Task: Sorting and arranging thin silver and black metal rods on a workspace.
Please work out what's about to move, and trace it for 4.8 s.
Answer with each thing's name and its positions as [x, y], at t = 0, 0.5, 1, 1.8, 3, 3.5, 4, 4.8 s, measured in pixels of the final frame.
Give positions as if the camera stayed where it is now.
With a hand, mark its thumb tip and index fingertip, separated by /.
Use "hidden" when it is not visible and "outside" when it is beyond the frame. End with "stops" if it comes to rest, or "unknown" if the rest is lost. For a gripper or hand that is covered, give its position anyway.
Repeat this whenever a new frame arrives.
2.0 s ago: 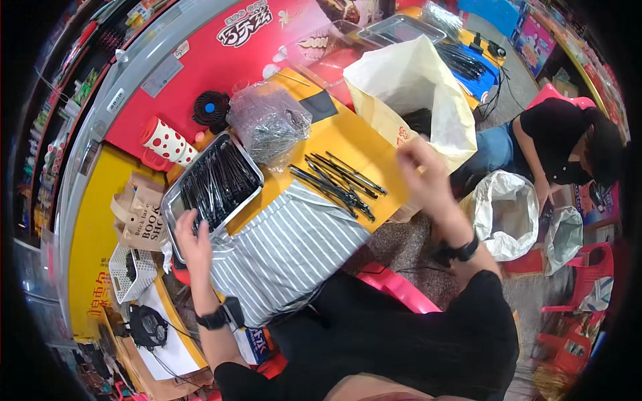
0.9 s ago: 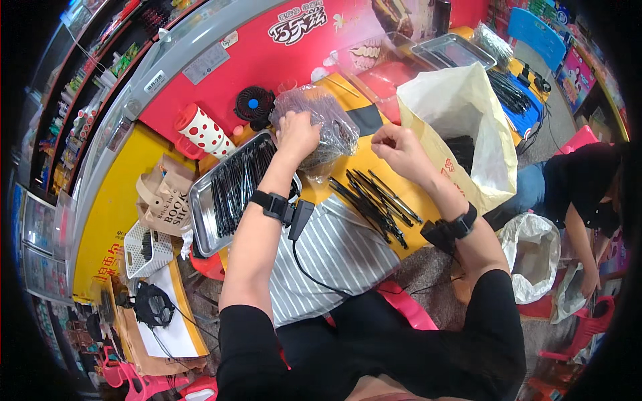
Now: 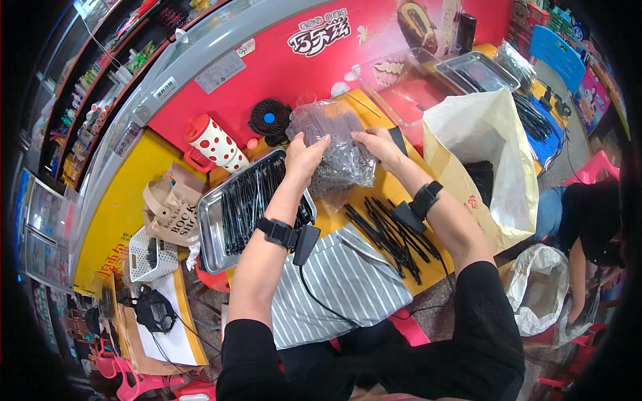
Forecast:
clear plastic bag of silver rods: [335, 148] [336, 148] [332, 152] [338, 149] [329, 150] [328, 152] [315, 153] [316, 151]
left hand: [324, 137]/[301, 135] [328, 140]/[309, 139] [325, 134]/[308, 136] [325, 142]/[310, 143] [348, 145]/[340, 140] [333, 144]/[331, 137] [358, 153]/[350, 142] [360, 156]/[357, 148]
right hand: [353, 134]/[355, 141] [365, 137]/[370, 130] [352, 136]/[351, 148] [353, 136]/[360, 125] [359, 137]/[357, 124] [362, 159]/[365, 145] [359, 154]/[358, 140] [359, 150]/[359, 141]

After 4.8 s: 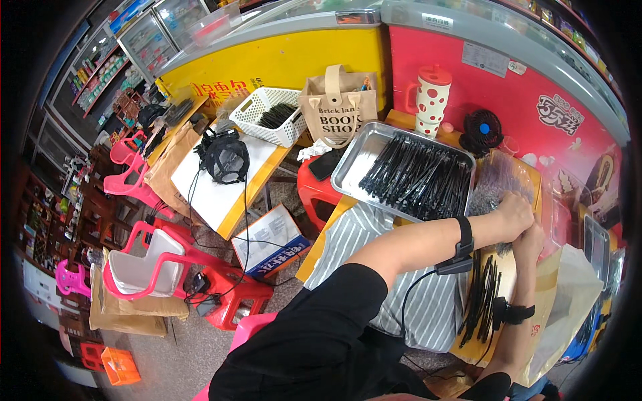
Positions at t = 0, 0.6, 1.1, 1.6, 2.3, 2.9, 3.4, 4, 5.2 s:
clear plastic bag of silver rods: [500, 192] [503, 189] [509, 198] [510, 208] [510, 205] [507, 205] [510, 203] [507, 207] [507, 212]
left hand: [514, 227]/[517, 220] [507, 226]/[510, 218] [500, 229]/[505, 221] [498, 211]/[495, 209] [506, 206]/[500, 204] [507, 197]/[506, 196] [507, 202]/[505, 202] [508, 203]/[506, 202] [507, 205]/[501, 197]
right hand: [518, 222]/[522, 216] [525, 228]/[526, 224] [530, 243]/[530, 236] [529, 240]/[529, 230] [532, 238]/[536, 227] [513, 211]/[508, 200] [520, 212]/[521, 212] [510, 200]/[521, 194] [512, 197]/[520, 189]

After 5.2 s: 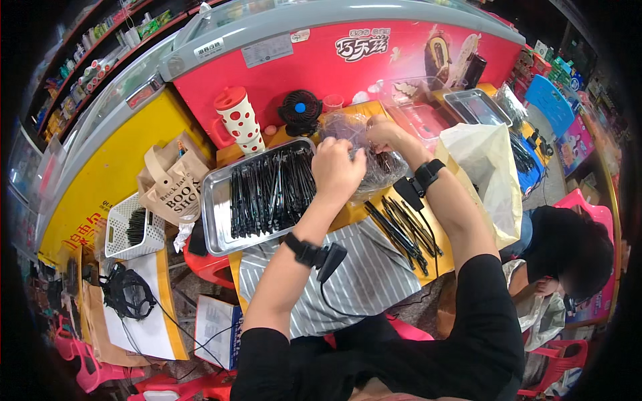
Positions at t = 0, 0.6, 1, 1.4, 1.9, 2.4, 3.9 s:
left hand: [358, 152]/[349, 151] [346, 148]/[342, 148] [346, 147]/[342, 146] [344, 148]/[341, 147] [345, 147]/[343, 149] [348, 151]/[345, 153] [346, 157]/[344, 153]
right hand: [361, 140]/[365, 128] [348, 144]/[358, 131] [349, 143]/[356, 132] [356, 141]/[356, 134] [364, 142]/[361, 128] [370, 150]/[359, 141] [375, 172]/[373, 155]

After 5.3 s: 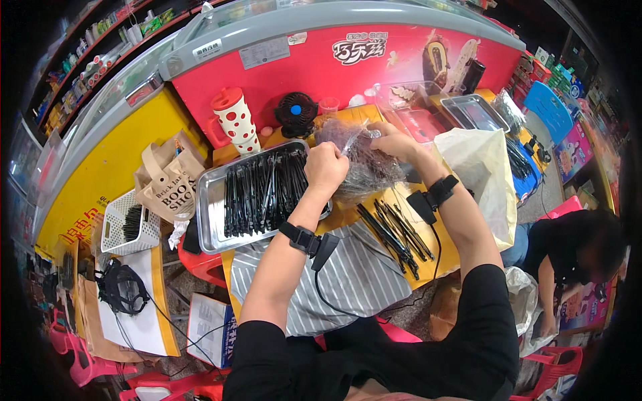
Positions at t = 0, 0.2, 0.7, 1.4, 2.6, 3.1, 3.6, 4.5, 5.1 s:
bundle of thin silver rods: hidden hidden hidden [377, 166] [383, 192] [371, 219] [366, 236] [368, 214] [406, 223]
left hand: [341, 157]/[339, 156] [342, 153]/[339, 152] [340, 150]/[340, 150] [345, 153]/[343, 152] [365, 175]/[347, 171] [388, 202]/[390, 210] [378, 204]/[378, 218] [391, 199]/[384, 209] [418, 192]/[417, 203]
right hand: [372, 144]/[370, 125] [357, 151]/[359, 136] [359, 152]/[361, 134] [366, 165]/[364, 147] [388, 220]/[387, 197] [373, 237]/[376, 216] [405, 259]/[408, 251] [401, 236]/[399, 229] [420, 235]/[420, 226]

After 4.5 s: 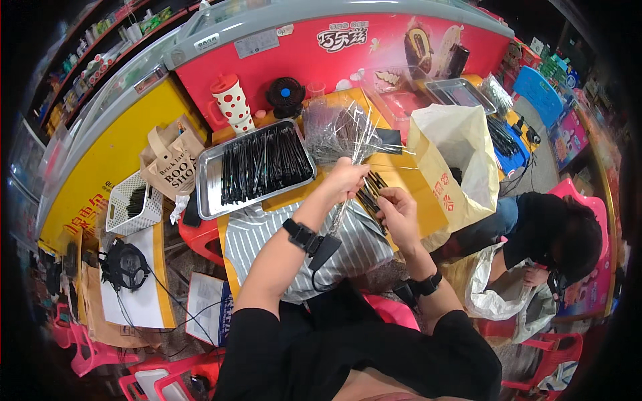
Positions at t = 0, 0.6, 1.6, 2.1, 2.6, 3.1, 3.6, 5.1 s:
bundle of thin silver rods: [350, 178] [385, 186] [328, 233] [291, 257] [288, 261] [304, 253] [318, 243] [323, 241]
left hand: [371, 165]/[365, 174] [395, 157]/[394, 167] [348, 237]/[338, 246] [295, 272]/[287, 280] [307, 255]/[300, 262] [322, 240]/[320, 240] [329, 222]/[328, 223] [311, 201]/[312, 194]
right hand: [381, 198]/[379, 192] [401, 199]/[400, 191] [391, 197]/[390, 192] [382, 205]/[382, 198] [370, 215]/[370, 210] [358, 297]/[353, 290] [344, 279]/[342, 272] [342, 252]/[339, 245]

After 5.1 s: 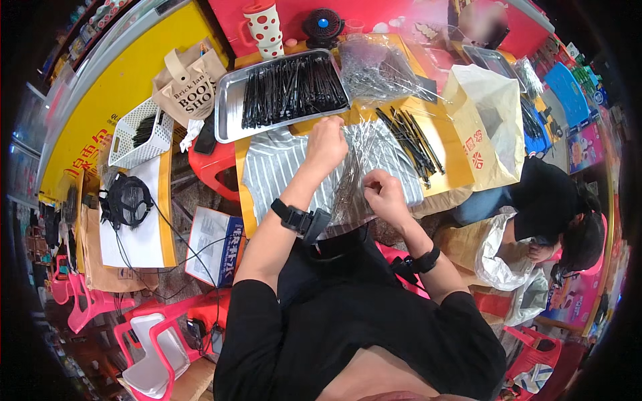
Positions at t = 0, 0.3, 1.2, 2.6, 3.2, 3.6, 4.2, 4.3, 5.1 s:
single thin silver rod: hidden hidden hidden hidden [444, 47] [365, 166] hidden hidden hidden
left hand: [340, 132]/[342, 125] [331, 132]/[337, 120] [340, 138]/[351, 126] [313, 145]/[314, 138] [309, 148]/[310, 139] [336, 168]/[335, 162] [320, 165]/[319, 160] [314, 164]/[314, 159] [308, 169]/[308, 163]
right hand: [368, 190]/[365, 182] [395, 160]/[393, 153] [428, 120]/[425, 112] [413, 73]/[413, 74] [448, 66]/[445, 62] [366, 196]/[364, 182] [419, 49]/[415, 47] [413, 57]/[409, 56] [404, 48]/[403, 49]

